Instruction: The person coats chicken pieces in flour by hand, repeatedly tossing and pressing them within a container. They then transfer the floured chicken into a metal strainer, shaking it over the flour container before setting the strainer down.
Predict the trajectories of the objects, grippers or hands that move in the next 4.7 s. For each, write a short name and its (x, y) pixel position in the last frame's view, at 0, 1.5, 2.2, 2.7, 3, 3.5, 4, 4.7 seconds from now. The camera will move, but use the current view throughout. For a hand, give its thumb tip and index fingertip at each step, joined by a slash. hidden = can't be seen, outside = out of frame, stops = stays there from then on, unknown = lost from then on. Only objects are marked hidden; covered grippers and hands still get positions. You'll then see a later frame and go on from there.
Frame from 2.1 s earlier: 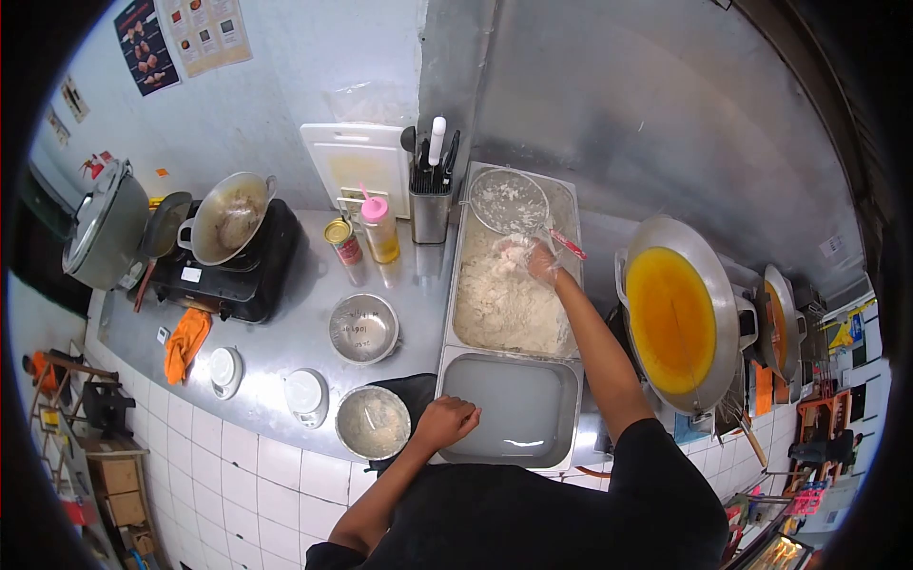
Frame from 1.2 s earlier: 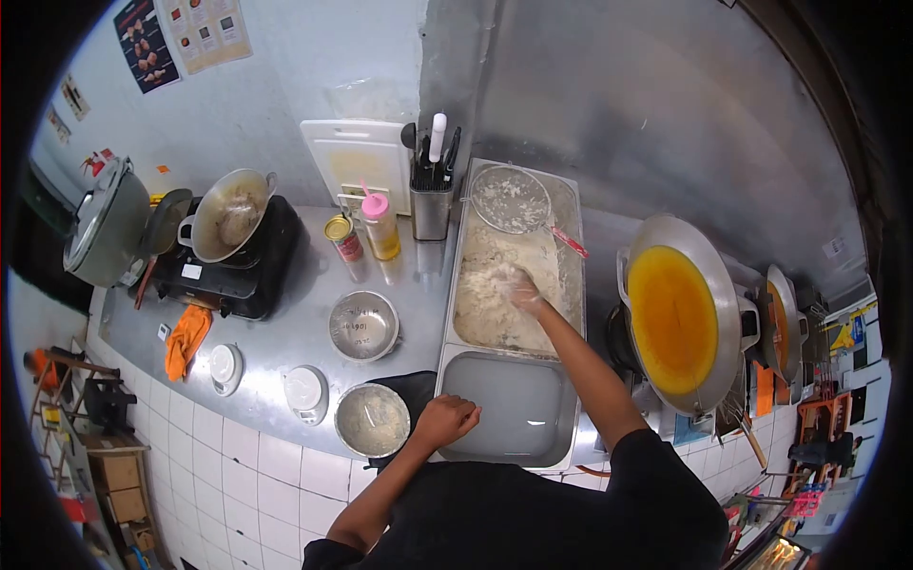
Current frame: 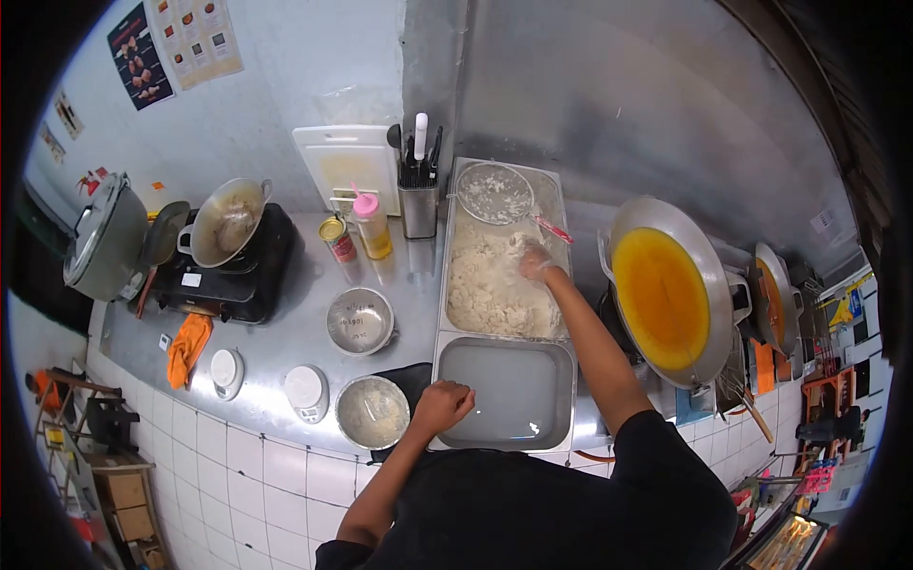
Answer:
flour-coated chicken pieces: (502, 292) (481, 292) (490, 296) (480, 297) (499, 297) stops
right hand: (514, 257)/(516, 249) (474, 302)/(475, 296) (479, 255)/(482, 251) (481, 302)/(482, 301) (511, 261)/(513, 260) (497, 303)/(496, 301) (499, 250)/(500, 248) (505, 292)/(503, 289)

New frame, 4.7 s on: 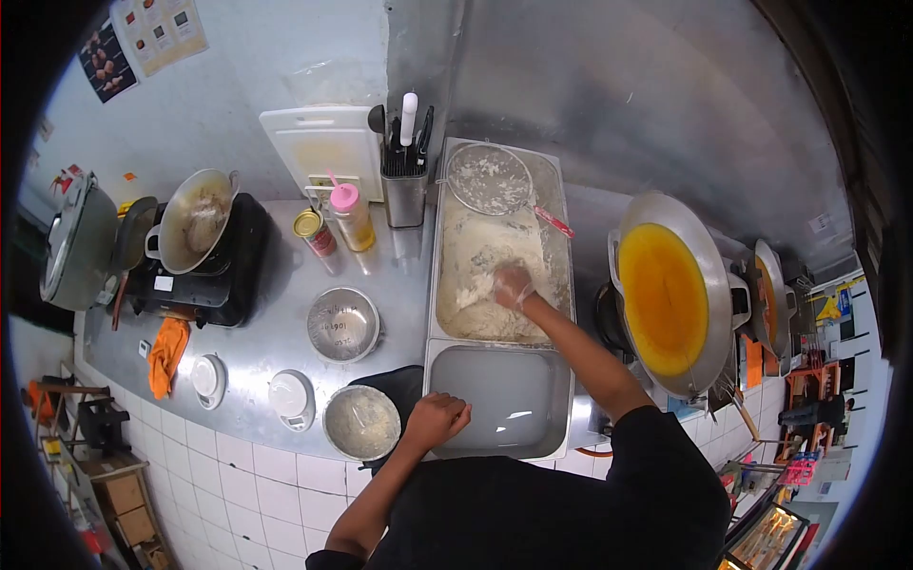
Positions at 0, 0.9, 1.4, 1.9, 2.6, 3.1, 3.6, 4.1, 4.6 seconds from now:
right hand: (499, 289)/(497, 285) (483, 317)/(479, 312) (510, 260)/(503, 258) (514, 305)/(513, 301) (483, 291)/(478, 288) (505, 269)/(501, 259) (499, 262)/(495, 252) (511, 263)/(504, 251) (522, 276)/(521, 261)

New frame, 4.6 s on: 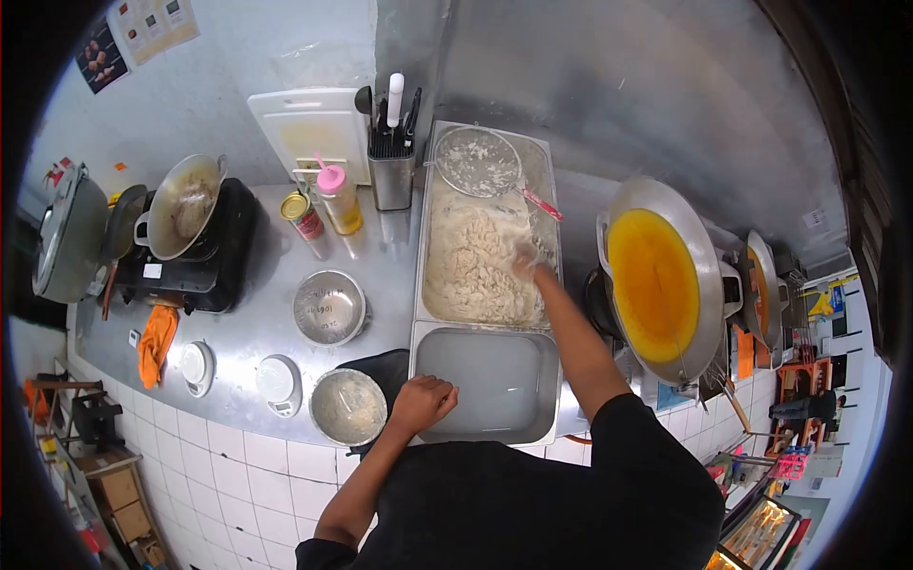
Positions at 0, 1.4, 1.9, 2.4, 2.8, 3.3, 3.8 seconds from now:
flour-coated chicken pieces: (488, 265) (488, 291) (470, 290) (484, 265) (482, 276) (480, 280) (485, 266)
right hand: (511, 260)/(510, 245) (500, 279)/(502, 275) (455, 287)/(447, 282) (483, 267)/(478, 260) (503, 310)/(505, 303) (500, 275)/(497, 268) (500, 256)/(490, 239)

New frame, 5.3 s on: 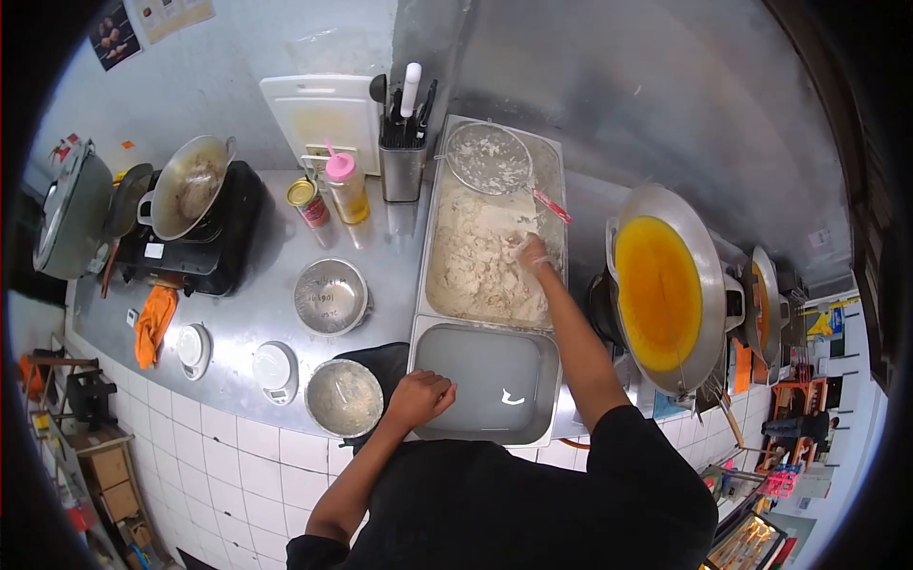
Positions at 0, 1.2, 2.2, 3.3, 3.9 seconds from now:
right hand: (511, 247)/(511, 241) (527, 213)/(533, 193) (505, 233)/(511, 233) (505, 264)/(492, 228) (514, 244)/(513, 226)

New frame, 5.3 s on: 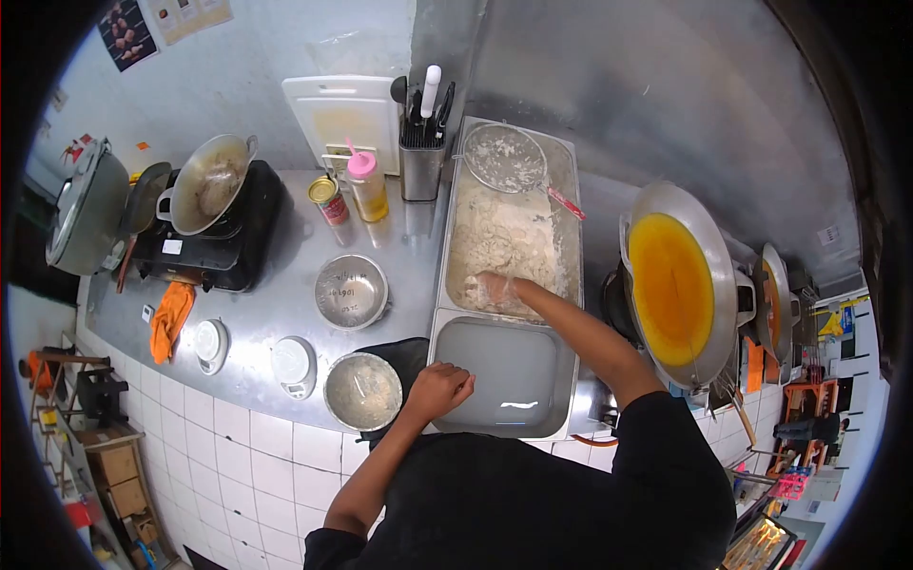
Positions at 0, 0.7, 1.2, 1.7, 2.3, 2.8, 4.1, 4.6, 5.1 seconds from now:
right hand: (479, 299)/(464, 288) (466, 267)/(464, 262) (465, 302)/(462, 292) (469, 289)/(464, 287) (463, 266)/(469, 258) (467, 283)/(469, 283) (478, 302)/(472, 293) (503, 264)/(496, 255) (531, 270)/(525, 260)

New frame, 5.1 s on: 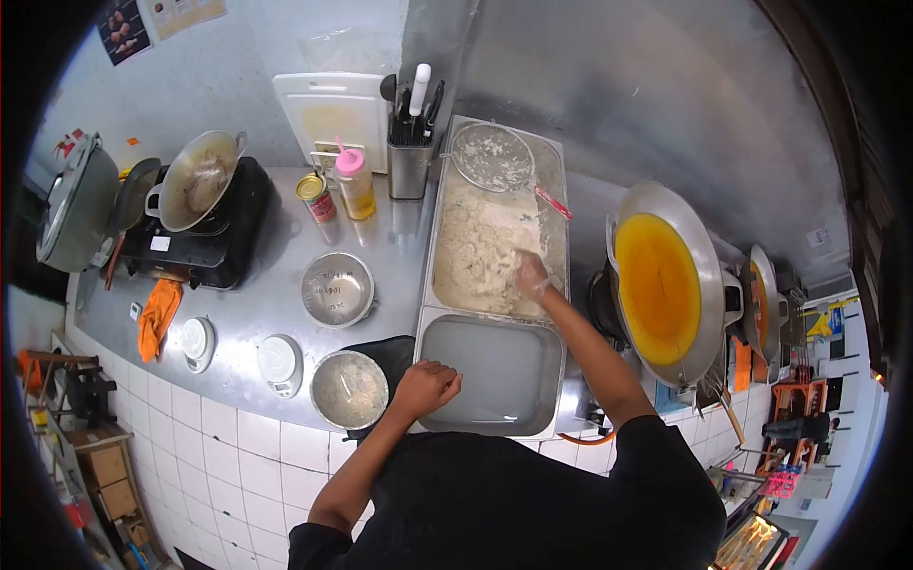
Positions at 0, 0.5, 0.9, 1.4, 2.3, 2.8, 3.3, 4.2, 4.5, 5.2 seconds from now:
flour-coated chicken pieces: (492, 266) (490, 269) (500, 258) (492, 264) (474, 242) (473, 271) (496, 263) (481, 260) (484, 256) (471, 276)
right hand: (517, 269)/(511, 259) (502, 281)/(502, 271) (505, 255)/(507, 237) (513, 316)/(512, 305) (471, 229)/(478, 223) (469, 282)/(465, 277) (513, 252)/(509, 245) (469, 257)/(474, 255) (467, 242)/(469, 242) (447, 289)/(448, 283)

